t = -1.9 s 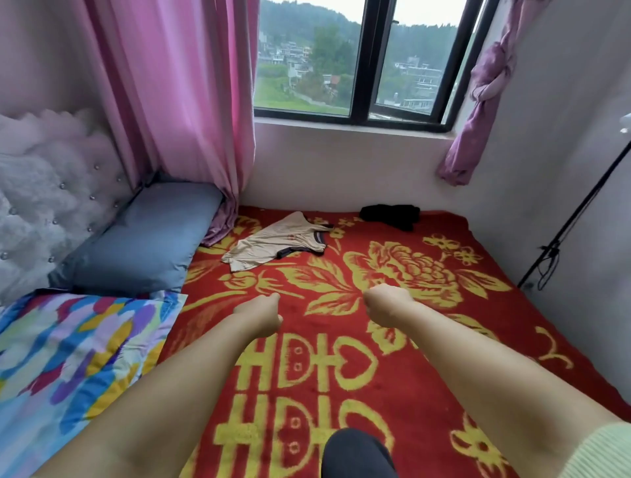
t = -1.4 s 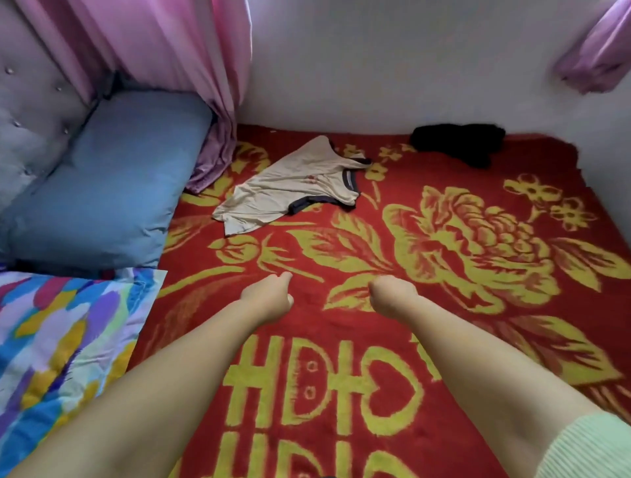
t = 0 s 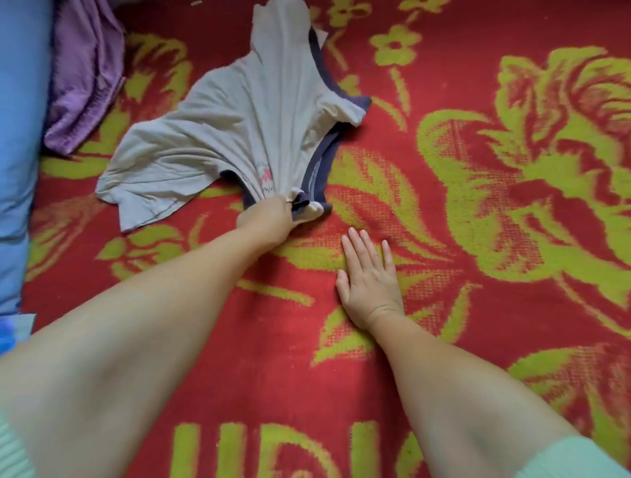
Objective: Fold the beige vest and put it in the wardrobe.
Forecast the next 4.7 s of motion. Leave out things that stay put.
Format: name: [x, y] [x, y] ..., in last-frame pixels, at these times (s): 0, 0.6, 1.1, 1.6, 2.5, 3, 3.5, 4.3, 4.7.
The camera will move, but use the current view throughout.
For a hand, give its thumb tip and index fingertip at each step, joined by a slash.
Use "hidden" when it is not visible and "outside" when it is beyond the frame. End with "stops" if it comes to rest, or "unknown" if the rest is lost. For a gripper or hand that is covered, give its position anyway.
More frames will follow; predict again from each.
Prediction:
beige vest with dark trim: [246, 123] [141, 347] hidden hidden hidden hidden hidden hidden hidden
left hand: [286, 204]/[282, 213] [164, 457]/outside unknown
right hand: [340, 269]/[345, 234] [307, 362]/[314, 300] outside unknown

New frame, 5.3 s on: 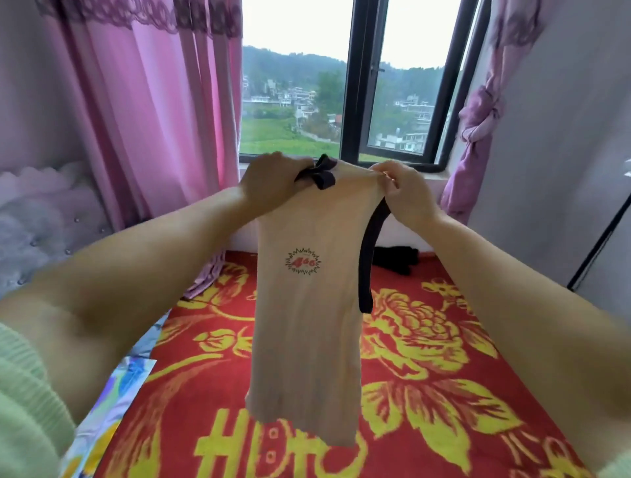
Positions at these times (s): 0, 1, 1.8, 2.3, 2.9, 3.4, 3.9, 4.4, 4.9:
beige vest with dark trim: [311, 306] [322, 460] [326, 457] [325, 463] outside outside outside outside outside
left hand: [317, 170]/[302, 170] outside outside/[299, 477] outside outside outside outside [280, 441]/[275, 422] [260, 472]/[249, 453]
right hand: [382, 177]/[368, 172] outside outside outside [353, 477]/[344, 474] outside outside [341, 444]/[343, 422] [369, 459]/[372, 437]

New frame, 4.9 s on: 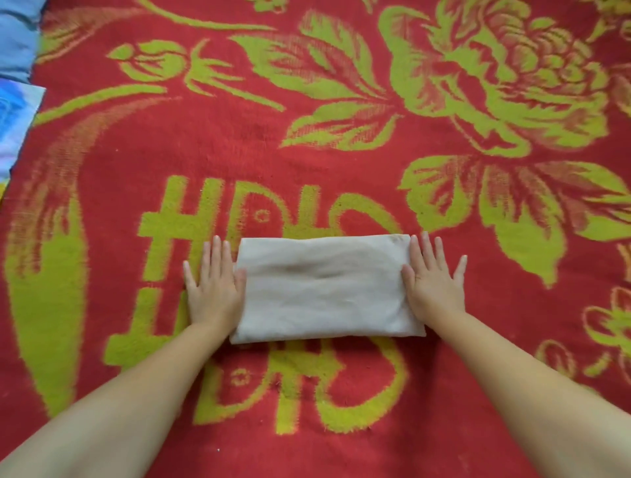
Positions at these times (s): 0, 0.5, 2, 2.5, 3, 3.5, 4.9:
beige vest with dark trim: [325, 288] [325, 288] outside hidden hidden hidden outside
left hand: [241, 266]/[224, 242] [243, 320]/[218, 292] outside unknown
right hand: [407, 264]/[416, 236] [396, 319]/[401, 283] outside unknown

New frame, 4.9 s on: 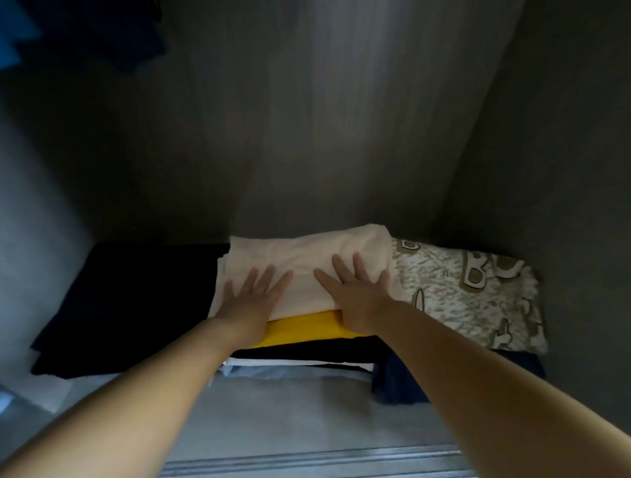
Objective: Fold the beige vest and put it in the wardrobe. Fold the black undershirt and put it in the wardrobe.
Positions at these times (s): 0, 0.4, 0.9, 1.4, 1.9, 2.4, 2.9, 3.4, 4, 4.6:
beige vest with dark trim: [306, 271] [301, 245] [301, 245] hidden hidden hidden hidden hidden hidden hidden
left hand: [250, 313]/[288, 268] [393, 286]/[402, 225] unknown
right hand: [345, 306]/[316, 266] [475, 297]/[447, 242] unknown

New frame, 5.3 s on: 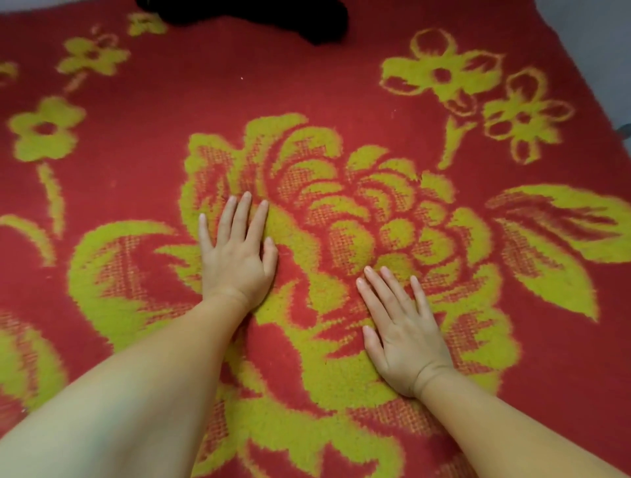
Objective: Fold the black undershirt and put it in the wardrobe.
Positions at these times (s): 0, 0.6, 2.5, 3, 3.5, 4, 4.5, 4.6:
black undershirt: [256, 12] [256, 12] [271, 208] outside hidden hidden hidden hidden
left hand: [270, 236]/[260, 200] [272, 243]/[265, 208] [264, 257]/[254, 234] outside unknown
right hand: [364, 321]/[363, 279] [299, 131]/[287, 114] [335, 299]/[330, 281] outside unknown

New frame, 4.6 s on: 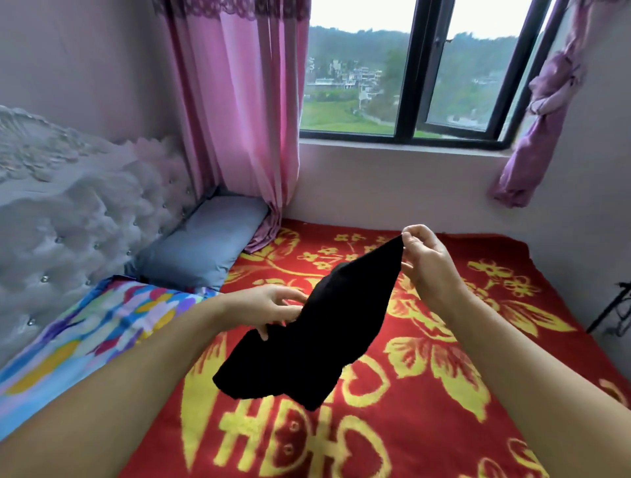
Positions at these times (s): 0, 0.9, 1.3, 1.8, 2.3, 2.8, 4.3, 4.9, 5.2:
black undershirt: [320, 330] [454, 332] [419, 321] [406, 314] [400, 286] [404, 287] [393, 279] [420, 281] [426, 281]
left hand: [310, 308]/[317, 307] [452, 239]/[458, 256] [438, 239]/[443, 254] [407, 217]/[406, 222] [417, 208]/[410, 215] [364, 197]/[335, 192] [415, 202]/[416, 183] [340, 207]/[348, 213] [354, 183]/[357, 204]
right hand: [400, 236]/[402, 241] [450, 232]/[458, 236] [444, 233]/[448, 238] [427, 228]/[427, 232] [443, 242]/[461, 251] [494, 181]/[481, 185] [417, 147]/[414, 160] [501, 187]/[493, 190] [518, 171]/[524, 201]

